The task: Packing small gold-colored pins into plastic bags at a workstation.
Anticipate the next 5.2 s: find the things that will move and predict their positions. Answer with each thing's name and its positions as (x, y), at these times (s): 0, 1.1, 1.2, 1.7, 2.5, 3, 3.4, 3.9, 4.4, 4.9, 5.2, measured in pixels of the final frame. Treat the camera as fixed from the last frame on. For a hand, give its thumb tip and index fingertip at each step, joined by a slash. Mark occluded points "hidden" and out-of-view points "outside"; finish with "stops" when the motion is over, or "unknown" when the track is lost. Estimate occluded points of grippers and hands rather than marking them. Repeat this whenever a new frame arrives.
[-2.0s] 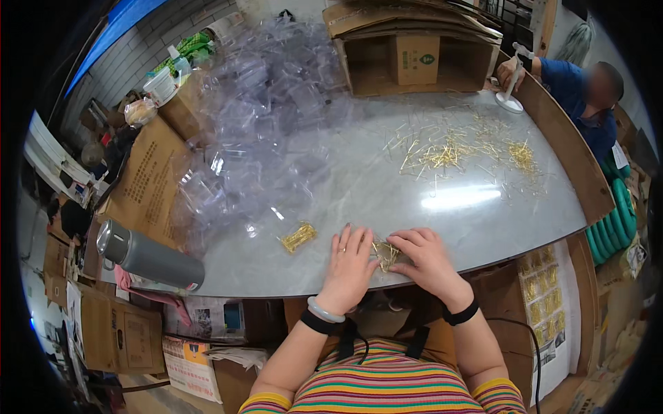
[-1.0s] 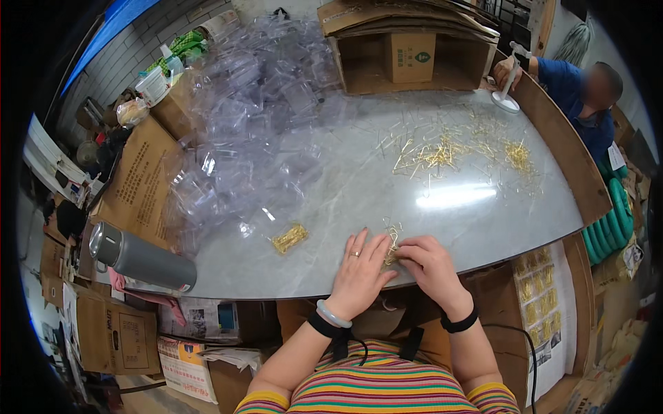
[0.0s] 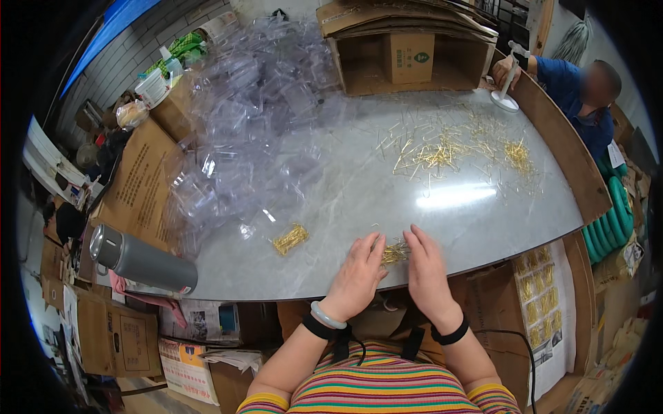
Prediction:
small bunch of gold pins: (394, 253) (387, 250) (389, 250) (387, 259) (382, 264) (367, 261) (376, 256) (383, 254) (375, 259) (360, 265) (365, 261)
left hand: (381, 273)/(383, 238) (386, 270)/(375, 236) (390, 274)/(381, 237) (376, 272)/(382, 239) (375, 273)/(375, 229) (357, 278)/(348, 245) (369, 277)/(360, 239) (375, 273)/(375, 239) (374, 275)/(359, 227) (348, 281)/(344, 254) (363, 277)/(364, 243)
right hand: (411, 261)/(406, 234) (399, 274)/(402, 242) (400, 268)/(400, 230) (394, 274)/(387, 241) (383, 278)/(384, 245) (382, 269)/(375, 251) (398, 268)/(400, 249) (390, 266)/(388, 237) (385, 259)/(376, 229) (375, 275)/(370, 255) (379, 274)/(374, 253)

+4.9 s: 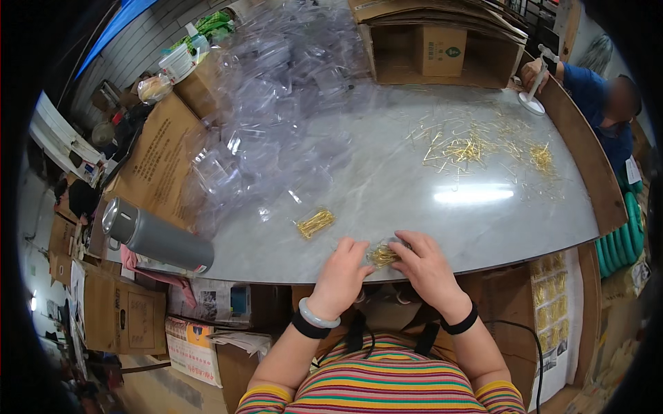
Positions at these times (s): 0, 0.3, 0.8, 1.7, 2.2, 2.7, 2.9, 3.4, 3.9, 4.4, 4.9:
small bunch of gold pins: (383, 255) (389, 250) (404, 253) (399, 248) (401, 249) (385, 251) (379, 252) (378, 252) (377, 258) (365, 295) (380, 247)
clear plastic tray of gold pins: (315, 223) (315, 223) (315, 223) (315, 223) (315, 223) (315, 223) (315, 223) (311, 229) (368, 306) (366, 302) (380, 251)
left hand: (369, 270)/(367, 242) (386, 267)/(390, 233) (392, 269)/(398, 236) (379, 264)/(388, 233) (378, 263)/(390, 229) (382, 260)/(382, 222) (333, 248)/(334, 232) (295, 234)/(296, 243) (350, 304)/(352, 310) (350, 300)/(355, 304) (378, 261)/(364, 230)
right hand: (398, 265)/(395, 245) (401, 265)/(399, 243) (403, 269)/(414, 228) (402, 264)/(410, 224) (411, 269)/(410, 236) (398, 263)/(391, 243) (400, 263)/(393, 247) (400, 261)/(392, 243) (400, 269)/(389, 247) (387, 303)/(379, 286) (396, 250)/(391, 235)

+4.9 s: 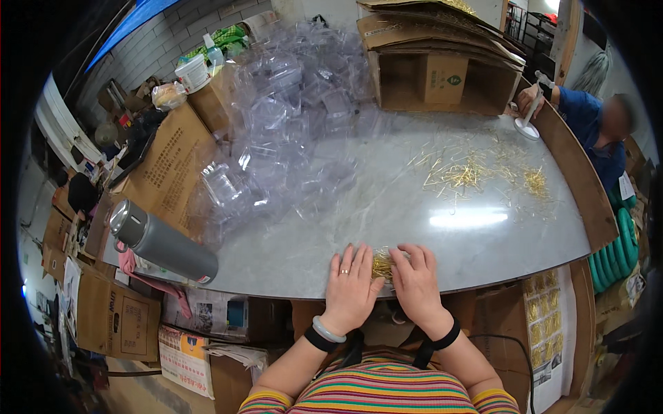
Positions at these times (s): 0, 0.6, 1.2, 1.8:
small bunch of gold pins: (381, 265) (393, 270) stops
clear plastic tray of gold pins: (382, 269) (392, 272) (398, 270) (398, 272)
left hand: (379, 278)/(366, 249) (384, 282)/(377, 252) (386, 282)/(389, 255) (390, 284)/(390, 255)
right hand: (396, 269)/(392, 254) (404, 275)/(410, 250) (405, 277)/(415, 250) (406, 254)/(400, 238)

